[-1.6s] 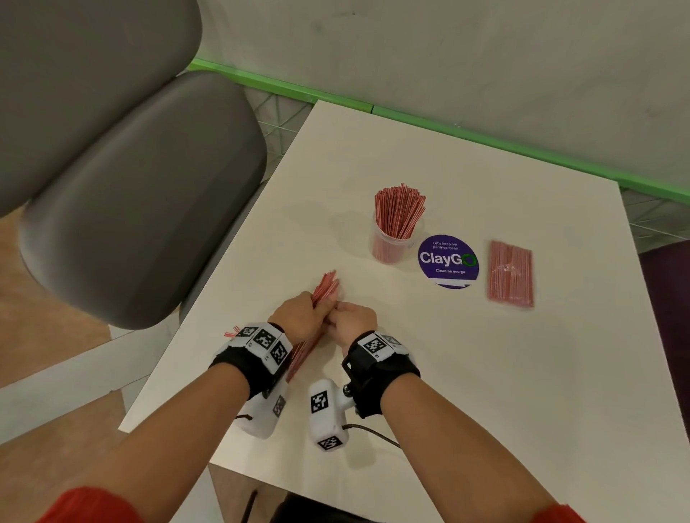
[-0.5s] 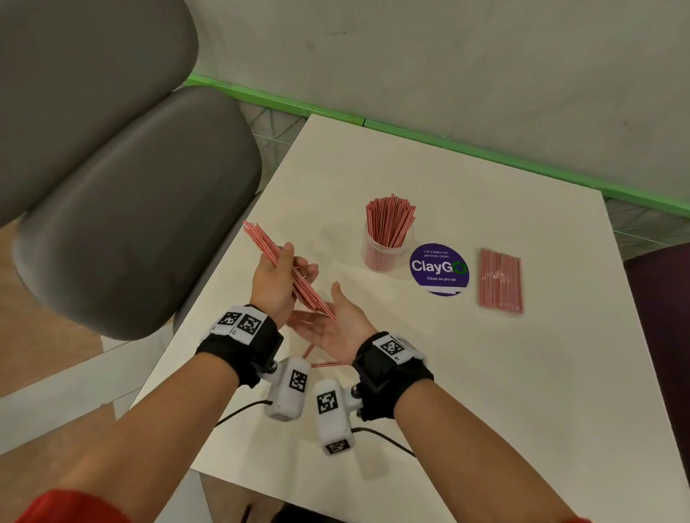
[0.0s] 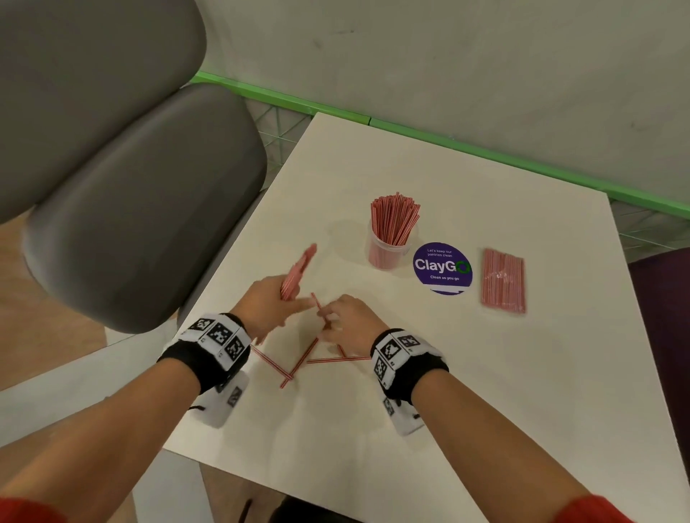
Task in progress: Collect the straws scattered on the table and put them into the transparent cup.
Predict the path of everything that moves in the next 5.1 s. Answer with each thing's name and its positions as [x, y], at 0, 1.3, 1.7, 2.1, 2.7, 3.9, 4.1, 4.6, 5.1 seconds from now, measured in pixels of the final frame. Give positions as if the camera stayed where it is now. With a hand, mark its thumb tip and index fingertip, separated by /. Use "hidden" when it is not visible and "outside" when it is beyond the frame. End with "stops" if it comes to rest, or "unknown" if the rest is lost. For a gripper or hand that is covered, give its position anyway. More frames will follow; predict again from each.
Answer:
bunch of red striped straws: [289, 286] [303, 330] [321, 329] [322, 303] [355, 245] [390, 184] [388, 177] [400, 215] hidden
single red straw: [300, 363] [300, 363] [328, 351] hidden hidden hidden hidden hidden hidden
few red straws: [328, 324] [354, 309] [363, 312] [355, 312] hidden hidden hidden hidden hidden
left hand: [316, 297]/[293, 301] [322, 354]/[301, 339] [319, 341]/[310, 341] [336, 297]/[338, 302] [364, 222]/[369, 239] [393, 150]/[387, 147] [385, 147]/[379, 142] [398, 196]/[393, 192] [395, 220]/[387, 184]
right hand: [318, 331]/[318, 313] [354, 307]/[357, 309] [361, 306]/[361, 305] [354, 295]/[353, 296] [368, 247]/[374, 245] [387, 207]/[386, 209] [388, 203]/[389, 200] [401, 238]/[425, 215] [401, 231]/[419, 211]

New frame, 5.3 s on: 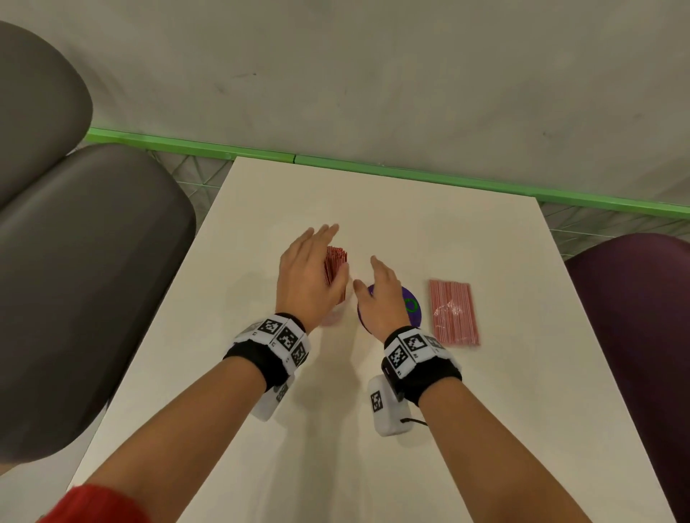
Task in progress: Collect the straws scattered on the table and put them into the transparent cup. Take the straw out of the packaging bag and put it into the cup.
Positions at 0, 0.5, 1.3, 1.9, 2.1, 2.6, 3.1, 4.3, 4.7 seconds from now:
thick bundle of red straws: [454, 312] [453, 310] [436, 294] [411, 268] [392, 269] [353, 273] [334, 281] [416, 258] [415, 274]
clear plastic packaging bag: [454, 312] [453, 310] [438, 297] [417, 273] [405, 269] [394, 281] [365, 296] [431, 275] [435, 257]
left hand: [344, 263]/[333, 226] [447, 329]/[435, 301] [433, 315]/[433, 316] [389, 287]/[394, 279] [383, 286]/[390, 278] [330, 249]/[337, 251] [308, 249]/[315, 261] [500, 144]/[508, 147] [528, 70]/[489, 139]
right hand: [357, 279]/[372, 256] [466, 332]/[483, 320] [452, 357]/[442, 316] [430, 293]/[446, 254] [472, 276]/[443, 248] [501, 317]/[489, 293] [437, 326]/[435, 326] [437, 310]/[422, 297] [440, 306]/[421, 294]

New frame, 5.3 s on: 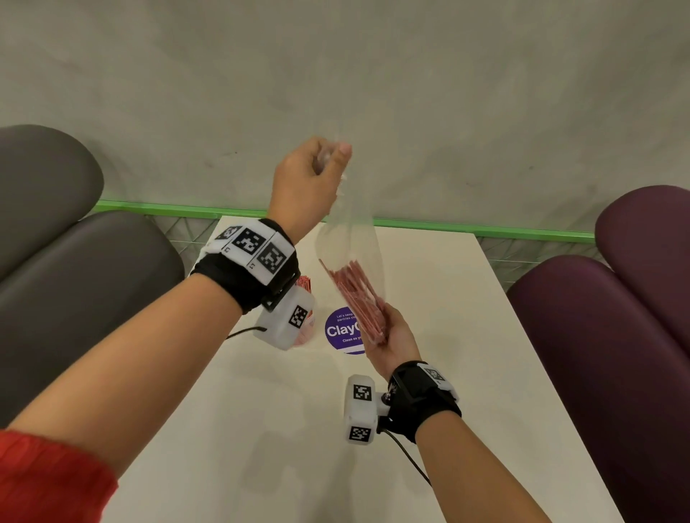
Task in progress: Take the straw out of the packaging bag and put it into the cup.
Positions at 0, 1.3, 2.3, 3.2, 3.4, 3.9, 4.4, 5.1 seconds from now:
thick bundle of red straws: [358, 299] [350, 291] [368, 325] [355, 333] [321, 323] [288, 290] [299, 297] [296, 296]
clear plastic packaging bag: [350, 246] [318, 207] [271, 244] [322, 469] hidden hidden hidden hidden
left hand: [349, 139]/[343, 159] [340, 196]/[360, 211] [295, 241]/[313, 256] [335, 339]/[314, 320] [314, 285]/[303, 272] [265, 248]/[268, 262] [292, 267]/[285, 276] [293, 286]/[282, 261]
right hand: [378, 303]/[366, 298] [360, 289]/[339, 302] [356, 348]/[355, 342] [354, 359]/[348, 360] [328, 348]/[320, 346] [291, 308]/[293, 295] [300, 316]/[316, 286] [300, 315]/[308, 285]

